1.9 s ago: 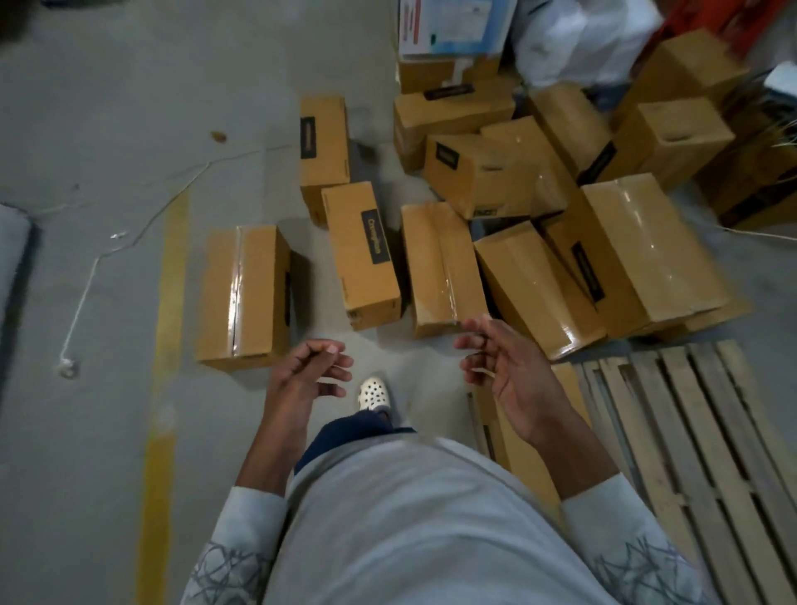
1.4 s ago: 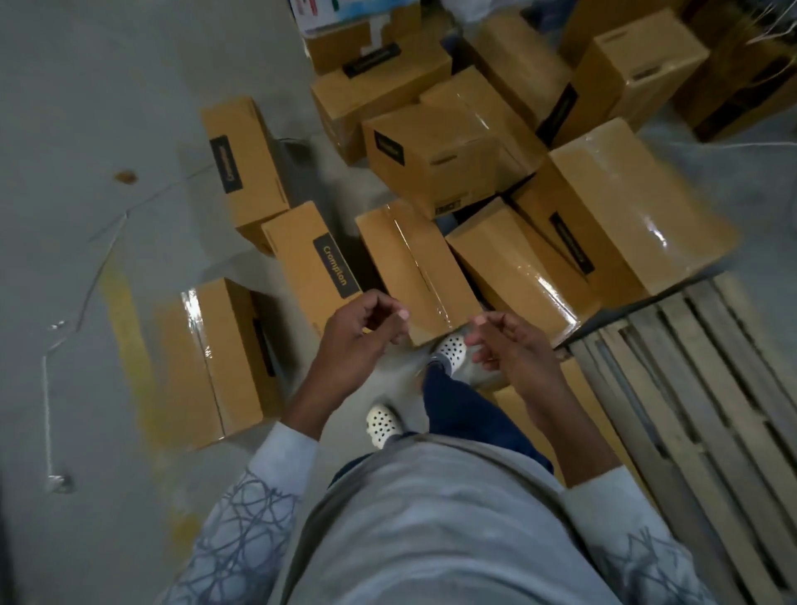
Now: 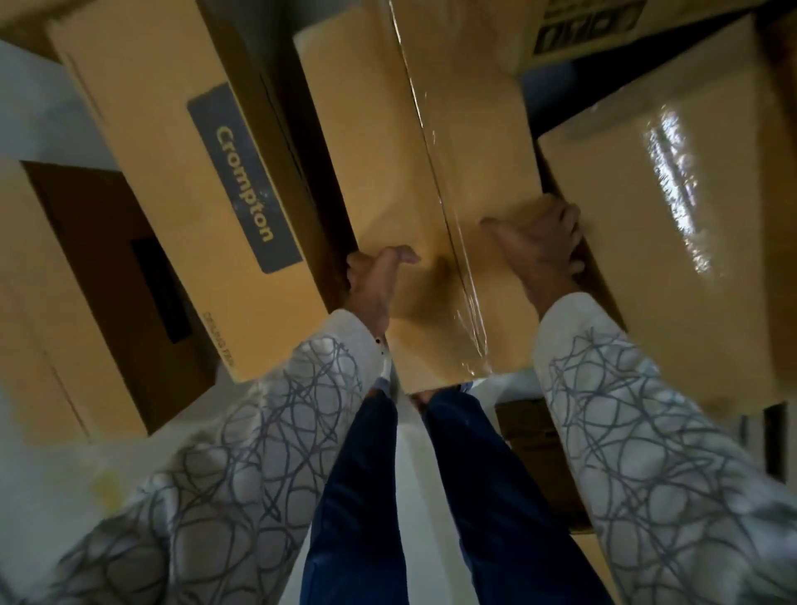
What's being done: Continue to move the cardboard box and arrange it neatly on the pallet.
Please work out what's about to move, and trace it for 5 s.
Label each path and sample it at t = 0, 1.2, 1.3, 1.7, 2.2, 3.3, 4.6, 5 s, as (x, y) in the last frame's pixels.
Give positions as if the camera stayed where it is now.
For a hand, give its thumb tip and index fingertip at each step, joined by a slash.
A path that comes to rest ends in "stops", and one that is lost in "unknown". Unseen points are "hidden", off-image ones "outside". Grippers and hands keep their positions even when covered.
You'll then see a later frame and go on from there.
taped brown cardboard box: (430, 193) hidden hidden outside outside outside outside outside

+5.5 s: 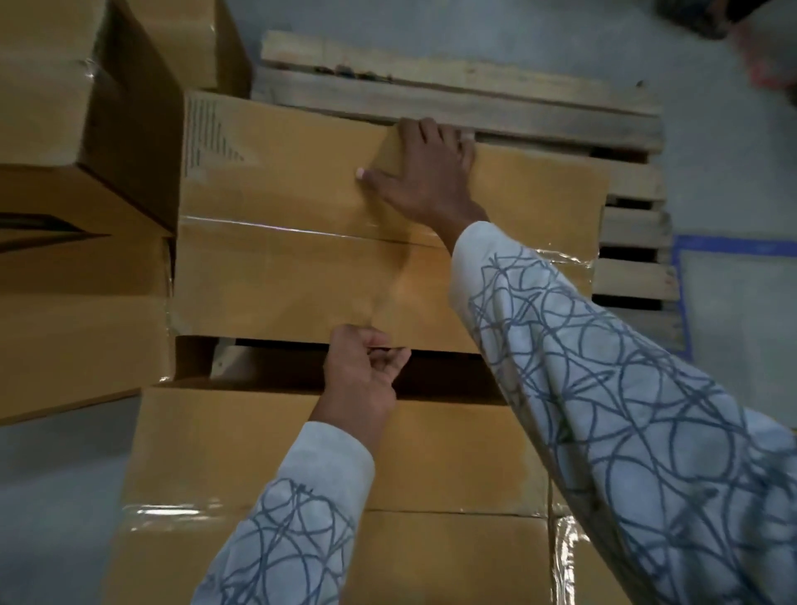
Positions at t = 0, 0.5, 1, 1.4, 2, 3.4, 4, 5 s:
taped brown cardboard box: (386, 237) (393, 249) (390, 250) (393, 251) (395, 246) (360, 290) (353, 287) (362, 290)
left hand: (384, 345)/(387, 332) (335, 309)/(334, 323) (379, 300)/(367, 283) (315, 299)/(239, 261) (218, 343)/(206, 303) (131, 407)/(156, 374) (147, 413)/(178, 380) (158, 411)/(144, 376)
right hand: (363, 171)/(400, 127) (419, 286)/(444, 258) (448, 326)/(496, 311) (481, 335)/(548, 316) (492, 342)/(548, 323) (528, 419)/(547, 380) (540, 425)/(555, 374) (511, 423)/(542, 394)

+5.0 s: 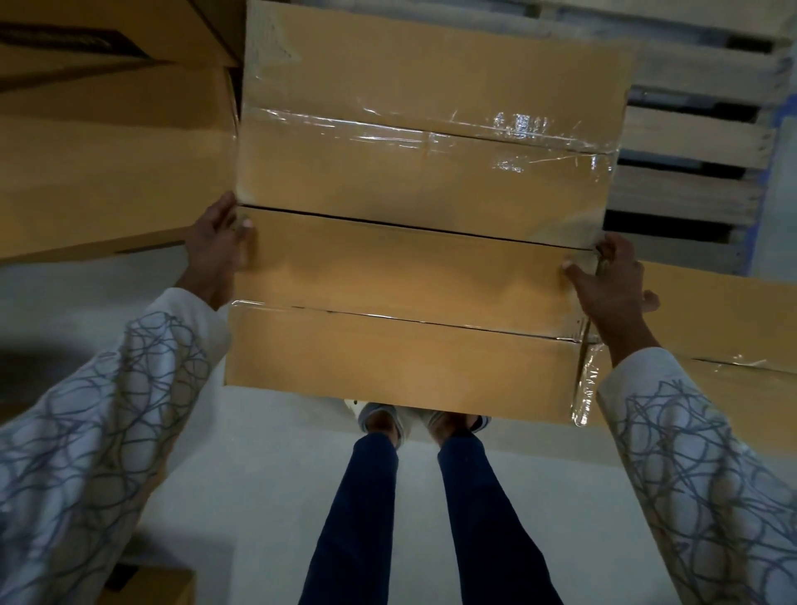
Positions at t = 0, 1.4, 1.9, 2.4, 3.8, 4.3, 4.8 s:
taped brown cardboard box: (430, 129) (424, 132) (445, 109) stops
left hand: (252, 228)/(234, 199) (271, 235)/(253, 214) (364, 489)/(331, 402) unknown
right hand: (566, 263)/(600, 239) (553, 279)/(605, 246) (441, 490)/(492, 400) unknown

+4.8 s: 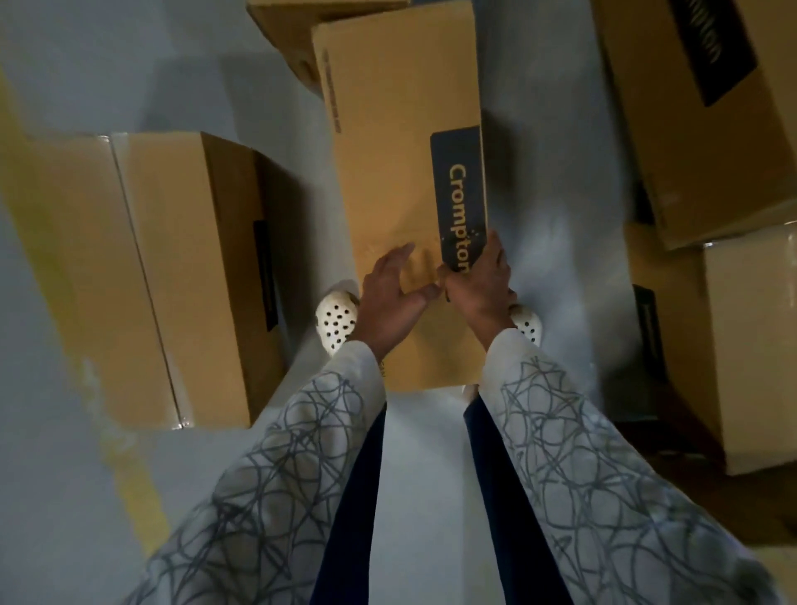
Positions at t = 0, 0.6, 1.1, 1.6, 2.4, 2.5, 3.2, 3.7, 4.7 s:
Crompton cardboard box: (408, 200) (340, 225) (356, 224) (352, 390) hidden outside outside outside outside
left hand: (439, 286)/(412, 244) (328, 287)/(287, 262) (308, 267)/(246, 252) unknown
right hand: (440, 267)/(490, 228) (373, 286)/(383, 252) (377, 260)/(415, 244) outside/(553, 584) unknown

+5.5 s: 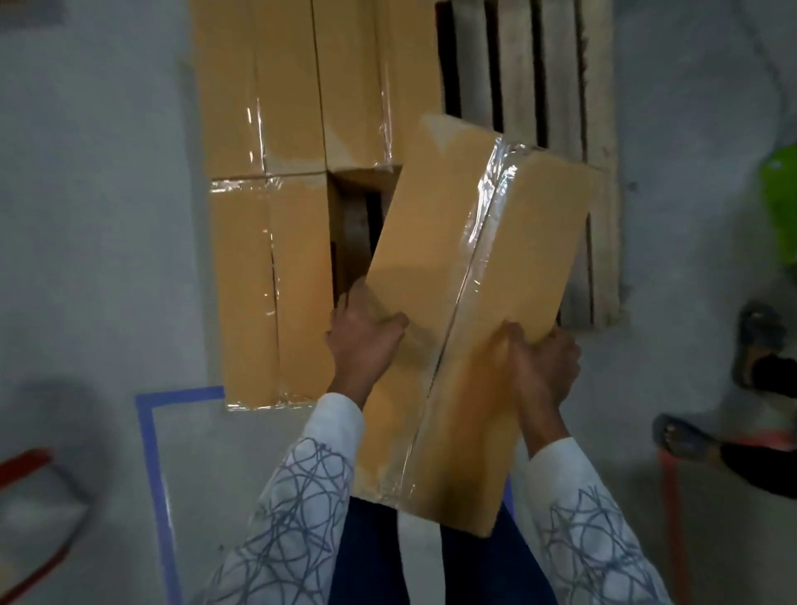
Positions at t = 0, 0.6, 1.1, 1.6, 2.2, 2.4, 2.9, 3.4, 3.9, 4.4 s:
Crompton cardboard box: (463, 324) (416, 296) (410, 297) (400, 283) (394, 276) (394, 276) (391, 276) stops
left hand: (406, 311)/(369, 278) (384, 324)/(358, 309) (371, 310)/(356, 301) (358, 295)/(349, 283) (351, 295)/(342, 291) (354, 294)/(348, 290) (355, 293)/(351, 299) (317, 383)/(309, 394) (336, 382)/(340, 379) (334, 396)/(341, 390)
right hand: (513, 320)/(551, 328) (449, 288)/(480, 282) (441, 285)/(471, 283) (430, 281)/(461, 281) (424, 277)/(458, 275) (423, 275)/(457, 272) (420, 275)/(457, 270) (380, 308)/(397, 280) (352, 348)/(349, 318) (356, 350)/(352, 318)

